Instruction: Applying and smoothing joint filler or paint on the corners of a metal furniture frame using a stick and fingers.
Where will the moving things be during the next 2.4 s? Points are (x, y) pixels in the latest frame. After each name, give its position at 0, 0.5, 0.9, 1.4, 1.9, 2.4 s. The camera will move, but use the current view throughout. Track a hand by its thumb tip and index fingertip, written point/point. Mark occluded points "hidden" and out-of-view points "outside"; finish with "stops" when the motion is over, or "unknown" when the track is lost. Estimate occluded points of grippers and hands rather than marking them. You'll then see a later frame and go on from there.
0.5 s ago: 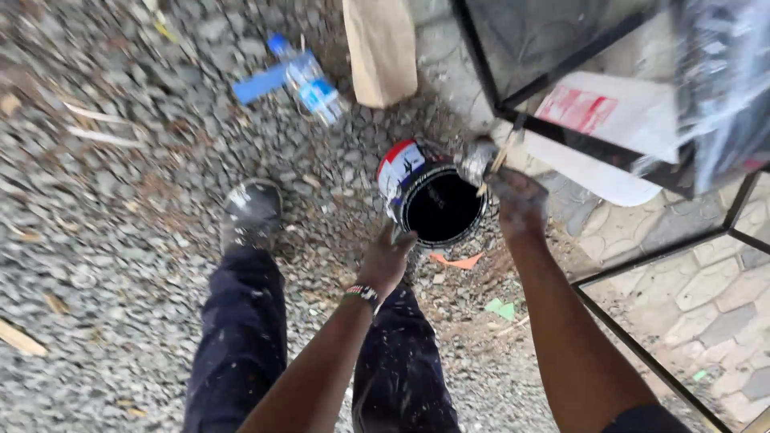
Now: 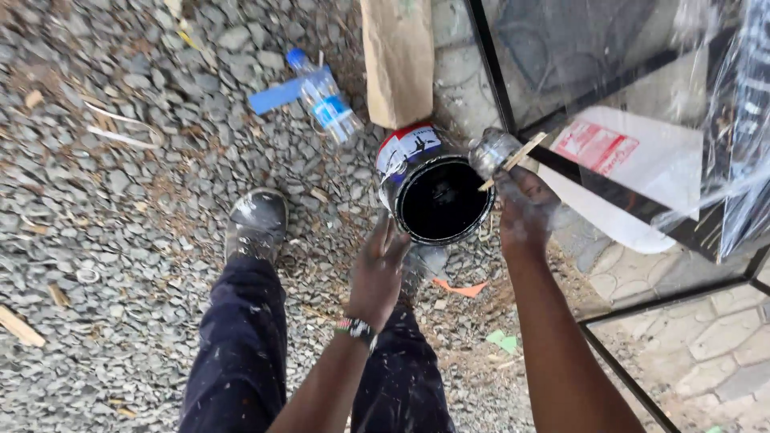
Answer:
clear plastic cup with wooden stick: (497, 154) (303, 123) (291, 98) (289, 105) stops
left hand: (410, 237)/(390, 213) (302, 216)/(280, 250) (260, 213)/(287, 205) (266, 224)/(281, 203) (385, 281)/(405, 273) outside
right hand: (495, 175)/(501, 165) (317, 136)/(328, 126) (308, 117)/(311, 104) (324, 147)/(330, 153) (408, 290)/(401, 313) outside

